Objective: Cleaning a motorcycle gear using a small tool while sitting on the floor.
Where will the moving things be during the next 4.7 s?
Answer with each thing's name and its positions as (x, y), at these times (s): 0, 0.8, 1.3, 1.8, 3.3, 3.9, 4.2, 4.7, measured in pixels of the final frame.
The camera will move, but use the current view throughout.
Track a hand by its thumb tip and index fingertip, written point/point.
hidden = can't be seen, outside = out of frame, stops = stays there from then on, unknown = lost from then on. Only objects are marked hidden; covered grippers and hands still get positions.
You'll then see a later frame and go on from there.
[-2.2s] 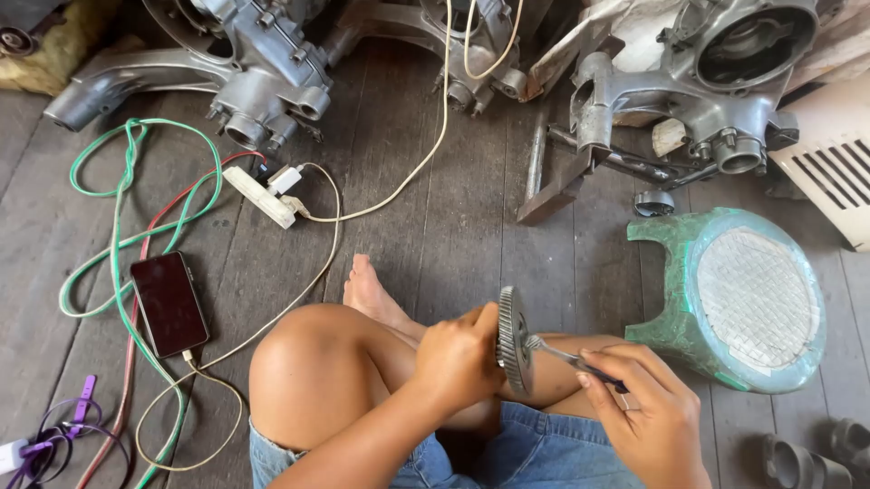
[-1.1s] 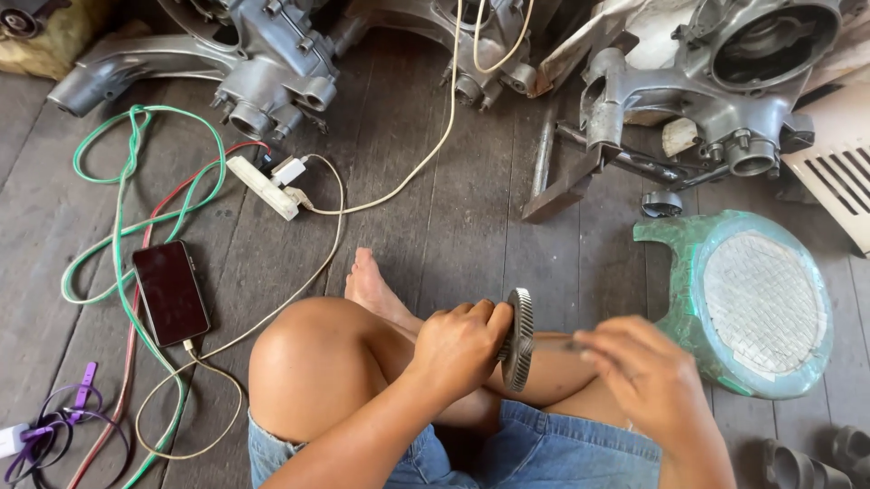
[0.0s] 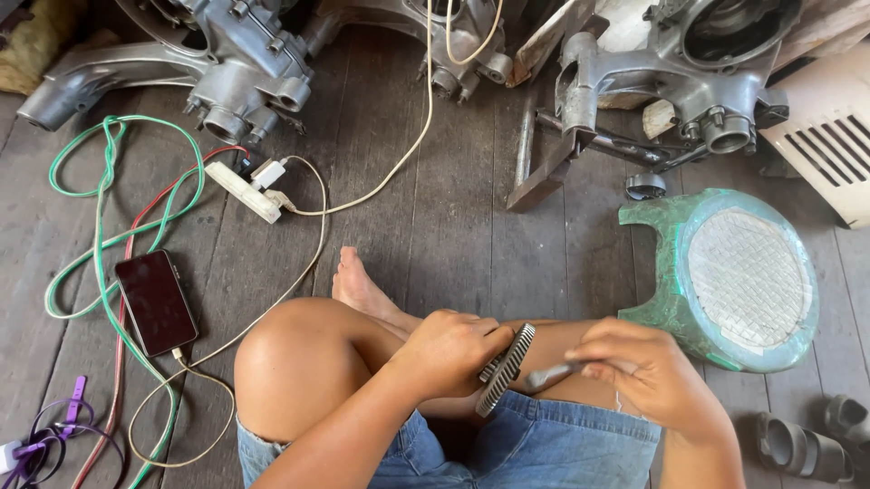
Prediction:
toothed metal gear on shaft: (504, 369) (501, 336) (489, 316) (490, 315) (475, 309) stops
small dark-handled brush: (576, 367) (576, 334) (559, 324) (550, 342) (551, 356) (539, 354) (537, 357) (524, 352)
left hand: (499, 367)/(494, 347) (466, 329)/(479, 321) (445, 324)/(461, 313) (447, 318)/(463, 308) (439, 320)/(449, 308) (439, 322)/(443, 311) (450, 320)/(444, 310) (460, 324)/(446, 316)
right hand: (582, 369)/(564, 358) (570, 348)/(568, 325) (561, 335)/(563, 324) (555, 346)/(561, 350) (552, 363)/(552, 354) (547, 364)/(547, 355) (545, 367)/(542, 356) (525, 356)/(524, 345)

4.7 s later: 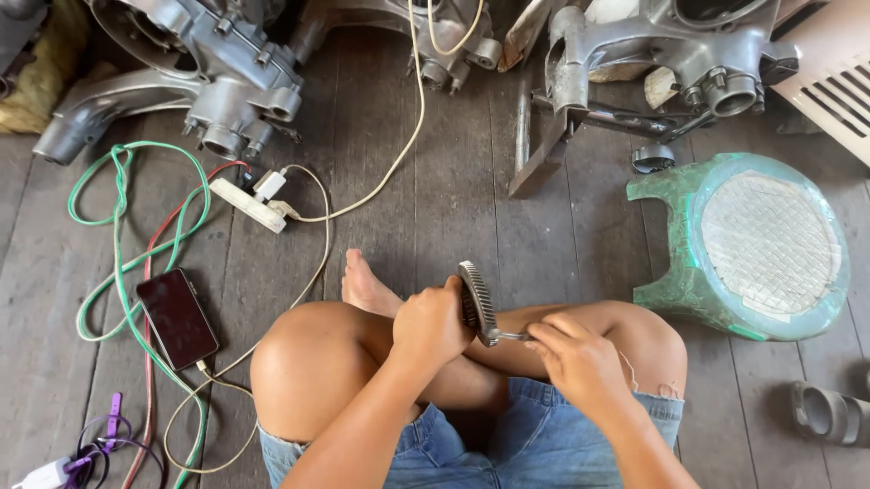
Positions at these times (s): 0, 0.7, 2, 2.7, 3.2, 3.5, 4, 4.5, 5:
toothed metal gear on shaft: (477, 303) (476, 299) (475, 300) (483, 299) (484, 295) (484, 299) (486, 301) (483, 331) (484, 337)
small dark-handled brush: (533, 338) (552, 321) (535, 330) (549, 329) (565, 340) (539, 343) (548, 338) (548, 387) (557, 398)
left hand: (467, 315)/(452, 309) (467, 312)/(453, 308) (475, 313)/(455, 309) (486, 329)/(492, 313) (494, 328)/(499, 313) (491, 331)/(498, 316) (487, 335)/(493, 316) (487, 346)/(489, 331) (496, 364)/(495, 329)
right hand: (534, 343)/(532, 332) (565, 331)/(557, 319) (544, 333)/(536, 322) (565, 325)/(558, 321) (585, 328)/(570, 324) (565, 331)/(553, 334) (569, 334)/(555, 324) (569, 395)/(551, 371) (575, 400)/(560, 381)

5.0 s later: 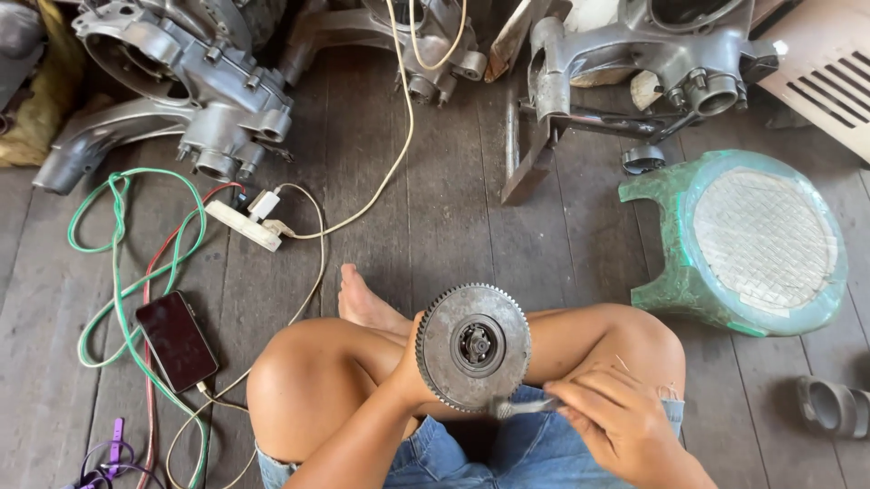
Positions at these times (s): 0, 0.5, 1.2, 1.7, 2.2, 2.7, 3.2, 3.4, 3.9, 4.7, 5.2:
toothed metal gear on shaft: (474, 346) (493, 360) (498, 356) (490, 348) (486, 331) (473, 323) (477, 323) (490, 338) (493, 343) (477, 323) (482, 331)
small dark-handled brush: (546, 405) (544, 353) (550, 320) (553, 313) (522, 377) (526, 371) (537, 366) (532, 339) (538, 341) (543, 383) (559, 361)
left hand: (487, 373)/(486, 338) (503, 375)/(486, 352) (501, 369)/(473, 355) (500, 375)/(487, 334) (501, 353)/(480, 334) (494, 346)/(464, 341) (490, 343)/(464, 338) (498, 352)/(480, 340) (498, 355)/(473, 348) (490, 344)/(465, 332) (491, 354)/(468, 334)
right hand: (564, 406)/(550, 388) (561, 369)/(548, 340) (568, 327)/(562, 319) (561, 323)/(557, 306) (533, 379)/(530, 367) (546, 381)/(542, 366) (555, 380)/(551, 368) (543, 348)/(540, 331) (544, 344)/(542, 330) (559, 395)/(558, 381) (569, 373)/(569, 359)

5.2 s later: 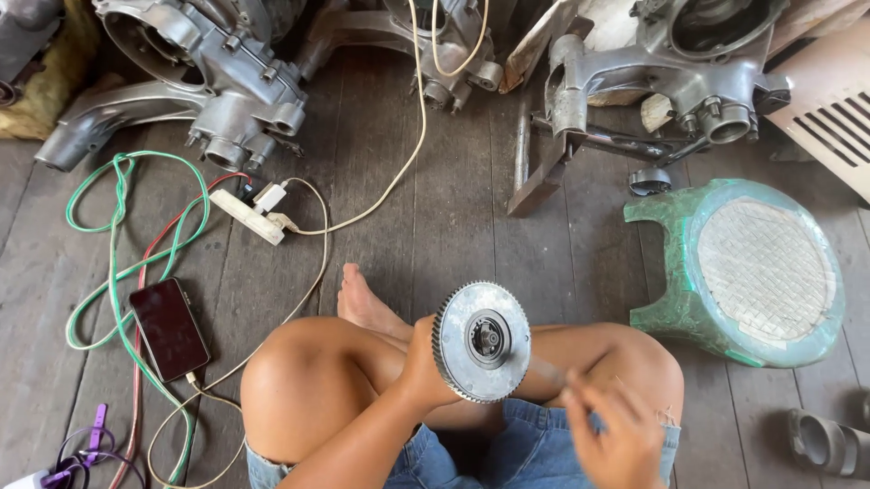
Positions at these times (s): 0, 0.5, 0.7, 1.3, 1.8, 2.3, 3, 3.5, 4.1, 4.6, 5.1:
toothed metal gear on shaft: (483, 341) (488, 350) (488, 349) (488, 353) (499, 360) (499, 363) (496, 361) (501, 369) (503, 374) (503, 372) (476, 335)
small dark-handled brush: (560, 376) (568, 377) (574, 367) (557, 401) (531, 368) (552, 331) (530, 354) (562, 326) (552, 332) (570, 335) (650, 386)
left hand: (491, 364)/(468, 342) (493, 365)/(466, 349) (491, 359)/(469, 346) (501, 372)/(484, 345) (502, 375)/(478, 365) (505, 387)/(478, 368) (505, 378)/(491, 368) (505, 395)/(484, 374) (502, 399)/(487, 376) (508, 403)/(483, 374) (490, 375)/(468, 356)
right hand: (570, 390)/(570, 375) (582, 386)/(579, 373) (587, 375)/(585, 367) (582, 411)/(572, 397) (543, 376)/(534, 359) (559, 335)/(551, 325) (544, 363)/(537, 352) (581, 339)/(573, 322) (569, 342)/(562, 329) (588, 345)/(579, 330) (645, 395)/(652, 374)

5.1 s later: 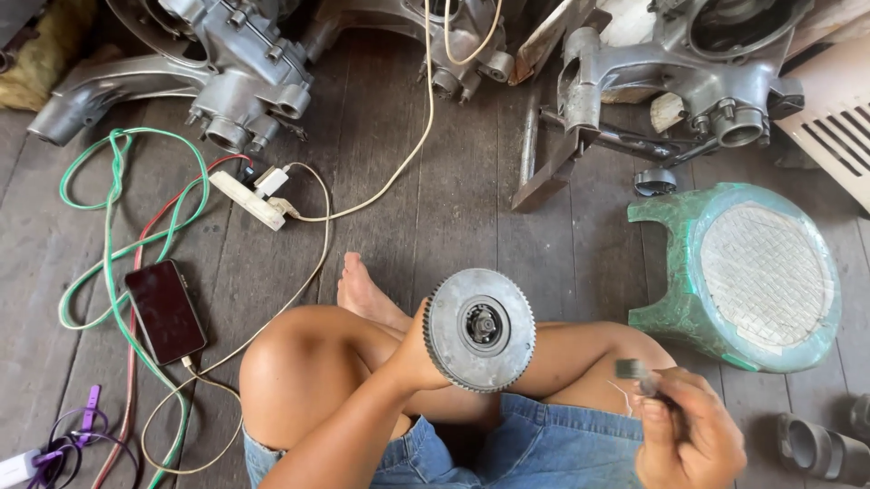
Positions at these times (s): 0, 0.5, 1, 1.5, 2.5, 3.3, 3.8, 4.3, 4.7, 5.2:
toothed metal gear on shaft: (480, 330) (488, 338) (492, 341) (490, 344) (459, 266) (466, 240) stops
small dark-handled brush: (655, 390) (570, 369) (582, 387) (582, 359) (554, 273) (525, 269) (561, 239) (556, 240) (532, 269) (531, 262)
left hand: (492, 371)/(470, 351) (501, 366)/(479, 350) (499, 354)/(480, 344) (497, 350)/(483, 344) (479, 266)/(471, 269) (488, 265)/(487, 265) (487, 269)/(494, 264) (494, 265)/(483, 271) (489, 259)/(477, 264) (482, 261)/(480, 259)
right hand: (651, 398)/(658, 377) (579, 385)/(578, 364) (594, 396)/(595, 385) (591, 368)/(590, 359) (552, 281)/(549, 273) (529, 275)/(522, 267) (557, 250)/(559, 244) (555, 257)/(557, 248) (533, 273)/(532, 269) (539, 265)/(532, 259)

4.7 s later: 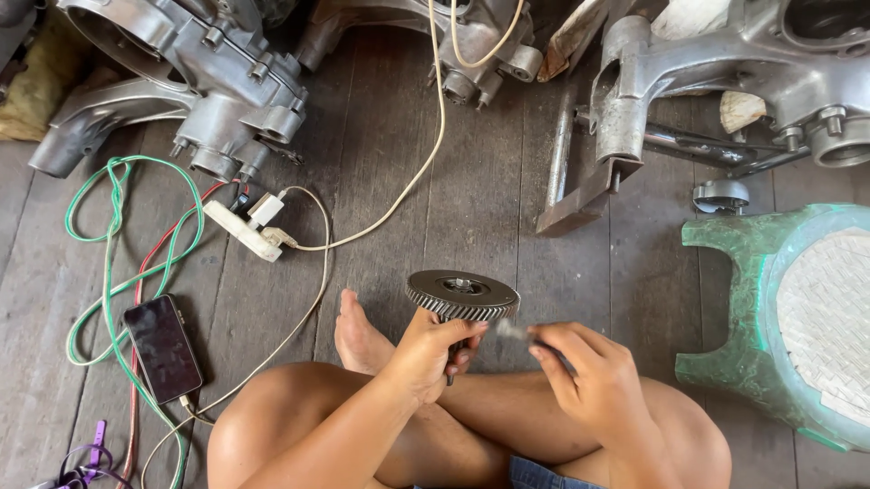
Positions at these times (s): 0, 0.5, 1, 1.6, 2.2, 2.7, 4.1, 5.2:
small dark-handled brush: (538, 341) (535, 337) (555, 313) (545, 334) (568, 310) (576, 291) (533, 307) (540, 318)
left hand: (487, 325)/(472, 332) (479, 324)/(477, 323) (489, 317)/(470, 325) (490, 316)/(477, 325) (492, 314)/(489, 303) (478, 309)/(466, 307) (465, 288)/(463, 298) (489, 298)/(461, 285)
right hand: (538, 347)/(538, 341) (544, 342)/(536, 333) (558, 329)/(556, 315) (552, 343)/(548, 331) (572, 321)/(571, 311) (581, 303)/(580, 297) (533, 318)/(535, 311) (535, 327)/(535, 320)

